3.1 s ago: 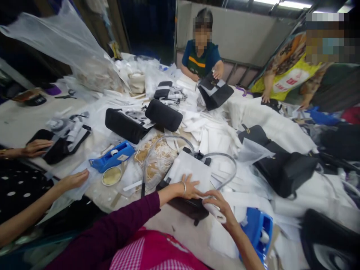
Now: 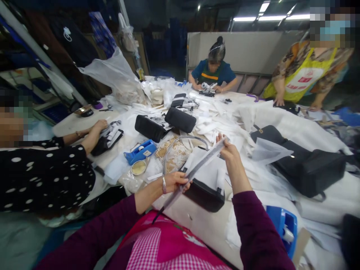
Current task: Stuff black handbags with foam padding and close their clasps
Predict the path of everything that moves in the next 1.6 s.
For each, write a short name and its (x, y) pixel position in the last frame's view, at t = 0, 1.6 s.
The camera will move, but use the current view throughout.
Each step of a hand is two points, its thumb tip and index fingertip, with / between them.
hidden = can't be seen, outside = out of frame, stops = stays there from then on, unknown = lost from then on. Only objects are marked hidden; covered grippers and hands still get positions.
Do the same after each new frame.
plastic-wrapped black handbag strap: (201, 163) (209, 137)
left hand: (190, 182)/(191, 183) (211, 160)/(213, 161)

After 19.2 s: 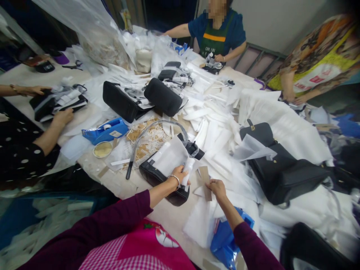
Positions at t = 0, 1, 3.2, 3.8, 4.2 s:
tan cardboard strip: hidden (206, 176) hidden (198, 173) (198, 179)

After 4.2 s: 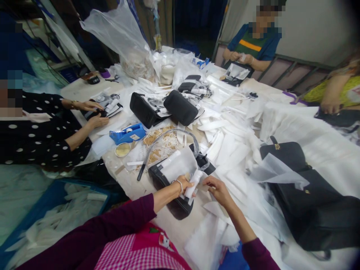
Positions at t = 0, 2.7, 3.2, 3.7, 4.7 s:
small white foam wrap: (193, 183) (191, 190) (190, 188) (192, 188) (198, 182)
right hand: (207, 188)/(202, 185) (191, 178)/(191, 179) (194, 182)/(193, 184) (204, 190)/(192, 180) outside

